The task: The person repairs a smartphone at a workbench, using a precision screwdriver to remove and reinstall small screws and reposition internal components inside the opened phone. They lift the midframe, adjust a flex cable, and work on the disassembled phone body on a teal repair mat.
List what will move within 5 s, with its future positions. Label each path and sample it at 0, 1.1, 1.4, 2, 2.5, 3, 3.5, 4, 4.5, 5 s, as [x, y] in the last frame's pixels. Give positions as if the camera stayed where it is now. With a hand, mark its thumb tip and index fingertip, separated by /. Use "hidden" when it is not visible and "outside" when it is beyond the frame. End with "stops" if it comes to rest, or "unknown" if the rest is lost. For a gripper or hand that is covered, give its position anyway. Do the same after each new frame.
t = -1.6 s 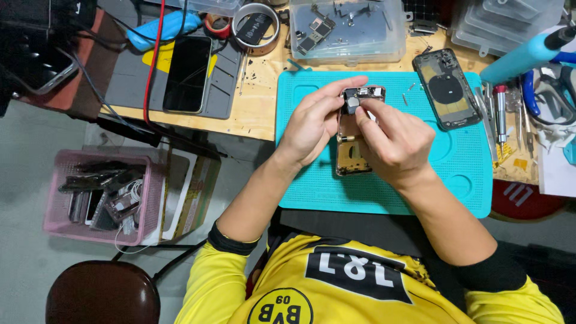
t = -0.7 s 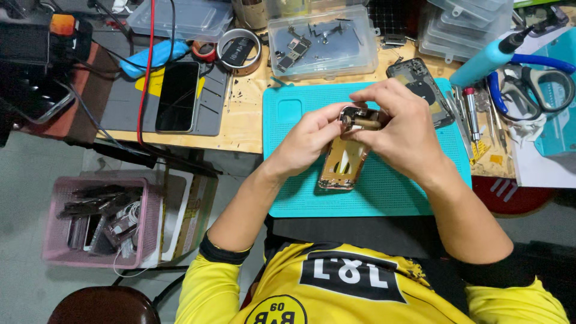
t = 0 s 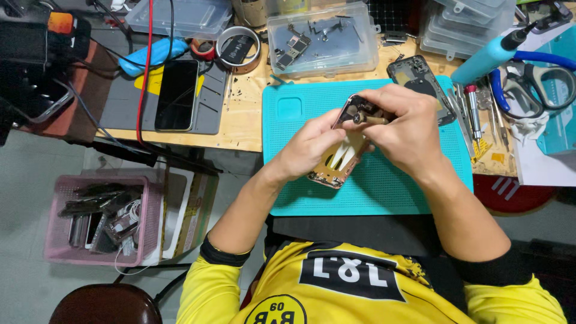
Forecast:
gold precision screwdriver: [372, 120] [427, 107] [406, 109] [405, 111] [398, 113] [400, 112] [403, 114] [386, 103] [390, 98] [390, 96]
small black speaker module: [351, 108] [337, 102] [337, 104] [339, 101] [341, 102] [338, 102] [337, 104] [341, 110] [348, 116] [351, 116]
left hand: [345, 131]/[366, 120] [330, 112]/[355, 117] [332, 119]/[354, 116] [334, 114]/[353, 118] [334, 115]/[352, 118] [332, 116]/[347, 119] [332, 116]/[342, 126] [336, 123]/[340, 135] [344, 128]/[340, 139] [341, 126]/[343, 128]
right hand: [351, 123]/[357, 96] [470, 73]/[416, 94] [398, 95]/[384, 109] [386, 98]/[380, 112] [373, 102]/[375, 110] [375, 100]/[378, 110] [379, 102]/[378, 113] [366, 98]/[364, 87] [362, 105]/[365, 100] [361, 105]/[363, 107]

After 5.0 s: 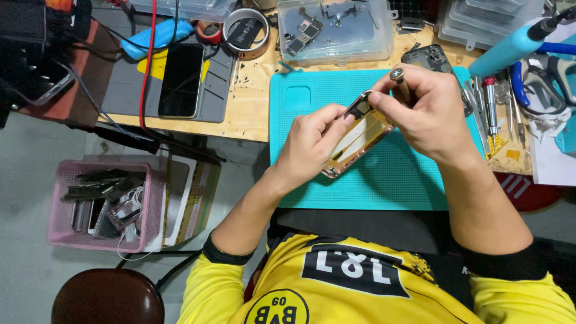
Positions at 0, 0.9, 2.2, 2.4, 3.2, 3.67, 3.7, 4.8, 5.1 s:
rose-gold opened phone housing: [358, 137] [355, 136] [349, 140] [346, 138] [349, 140] [344, 144] stops
gold precision screwdriver: [403, 87] [398, 94] [374, 108] [380, 113] [420, 81] [407, 99] [406, 101] [422, 91] [422, 94]
small black speaker module: [361, 107] [359, 110] [354, 101] [351, 100] [376, 89] [366, 100] [365, 101] [389, 86] [387, 88]
left hand: [351, 118]/[352, 120] [349, 120]/[345, 126] [341, 117]/[351, 109] [340, 114]/[349, 105] [338, 119]/[343, 106] [357, 111]/[351, 95] [360, 112]/[353, 95] [342, 44]/[331, 45] [349, 152]/[325, 121]
right hand: [372, 96]/[374, 98] [367, 102]/[369, 102] [359, 109]/[359, 85] [363, 103]/[367, 95] [391, 82]/[390, 84] [382, 93]/[381, 97] [380, 95]/[381, 98] [405, 81]/[404, 87] [403, 86]/[404, 85]

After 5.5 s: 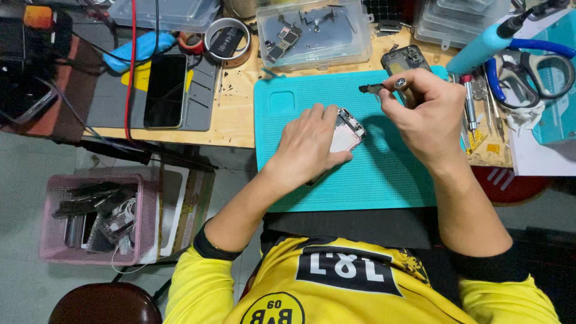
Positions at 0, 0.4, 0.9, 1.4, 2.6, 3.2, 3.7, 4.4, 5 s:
rose-gold opened phone housing: [338, 140] [342, 128] [335, 139] [335, 141] [334, 141] [333, 141] [335, 142] [339, 141] [340, 141]
gold precision screwdriver: [406, 92] [385, 113] [354, 130] hidden [355, 130] [358, 131] [350, 137] [350, 126] [349, 128]
small black speaker module: [371, 88] [361, 103] [334, 110] [333, 108] [327, 109] [324, 110] [325, 111] [330, 108] [332, 108]
left hand: [347, 158]/[333, 117] [341, 116]/[338, 84] [323, 109]/[328, 84] [330, 119]/[335, 85] [328, 116]/[334, 94] [325, 116]/[330, 96] [325, 116]/[329, 96] [330, 114]/[334, 93] [331, 113]/[337, 94]
right hand: [385, 90]/[388, 85] [372, 110]/[373, 101] [348, 127]/[344, 117] [338, 130]/[337, 118] [338, 125]/[341, 112] [351, 129]/[342, 110] [338, 128]/[336, 115] [347, 125]/[346, 115] [344, 125]/[352, 117]

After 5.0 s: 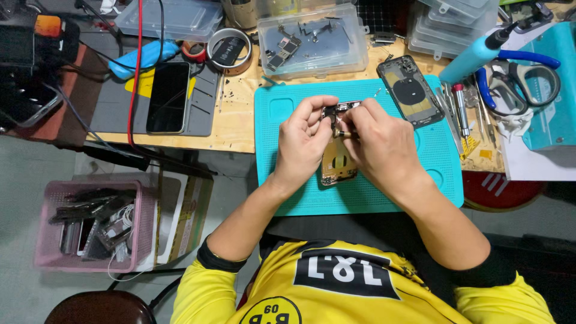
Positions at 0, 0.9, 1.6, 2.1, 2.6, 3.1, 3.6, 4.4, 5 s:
rose-gold opened phone housing: [338, 145] [338, 143] [338, 139] [339, 143] [342, 146] [339, 149] [341, 138] [343, 148] [342, 122]
gold precision screwdriver: [347, 134] [346, 131] [360, 123] [380, 111] [368, 117] [360, 126] [378, 113] [385, 103] [393, 95]
small black speaker module: [329, 114] [327, 111] [327, 109] [336, 112] [337, 112] [340, 113] [342, 107] [343, 119] [357, 100]
left hand: [329, 120]/[335, 102] [327, 115]/[331, 96] [325, 112]/[328, 94] [332, 115]/[334, 92] [332, 115]/[334, 92] [336, 115]/[342, 100] [336, 119]/[344, 113] [338, 127]/[342, 127] [353, 146]/[340, 103]
right hand: [342, 132]/[349, 123] [339, 135]/[352, 122] [351, 120]/[363, 113] [359, 100]/[363, 84] [341, 129]/[349, 97] [339, 128]/[352, 101] [348, 117]/[358, 96] [356, 110]/[353, 110] [370, 93]/[368, 100]

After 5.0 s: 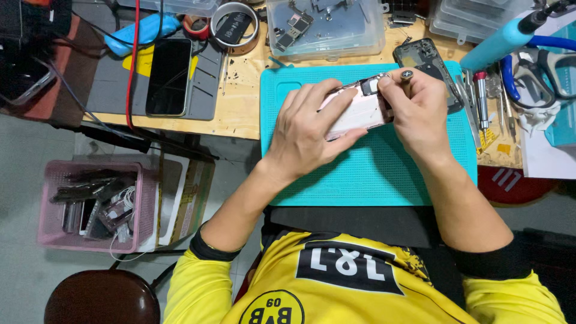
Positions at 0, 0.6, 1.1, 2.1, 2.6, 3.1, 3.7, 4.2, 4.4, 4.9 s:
rose-gold opened phone housing: [353, 110] [340, 115] [337, 112] [346, 119] stops
gold precision screwdriver: [407, 83] [393, 83] [418, 11] [365, 11] [364, 15] [424, 17] [432, 63] [448, 75] [445, 76] [442, 76]
small black speaker module: [369, 87] [357, 94] [353, 91] [360, 102] stops
left hand: [362, 136]/[351, 90] [344, 139]/[346, 98] [345, 139]/[346, 100] [351, 150]/[356, 113] [351, 150]/[354, 114] [347, 91]/[330, 76] [373, 104]/[371, 94] [365, 104]/[365, 95] stops
right hand: [383, 79]/[380, 87] [379, 87]/[375, 89] outside/[403, 10] [353, 18]/[364, 3] [353, 23]/[362, 10] [423, 19]/[429, 12] [439, 61]/[441, 51] [438, 76]/[462, 62] [433, 78]/[460, 59] [433, 77]/[457, 59]

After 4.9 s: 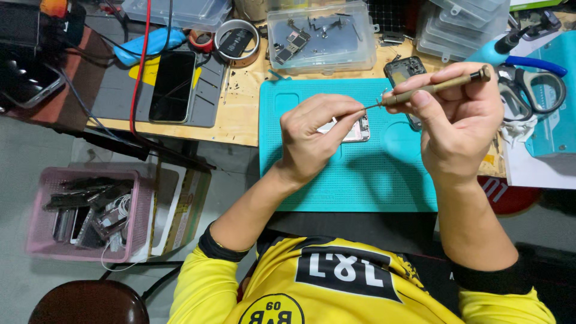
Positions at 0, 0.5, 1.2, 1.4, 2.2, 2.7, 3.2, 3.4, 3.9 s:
gold precision screwdriver: [428, 89] [423, 91] [423, 88] [417, 89] [387, 100] [381, 100] [367, 102] [366, 97] [367, 95]
left hand: [358, 113]/[357, 107] [358, 118]/[353, 101] [352, 151]/[340, 112] [351, 154]/[340, 112] [356, 149]/[346, 115] [356, 148]/[345, 114] [355, 148]/[344, 119] stops
right hand: [421, 90]/[442, 75] [414, 92]/[434, 78] [407, 93]/[448, 59] [404, 94]/[444, 59] [380, 105]/[401, 72] [372, 108]/[387, 74] [362, 109]/[360, 79] [354, 108]/[356, 72] [360, 97]/[361, 72]

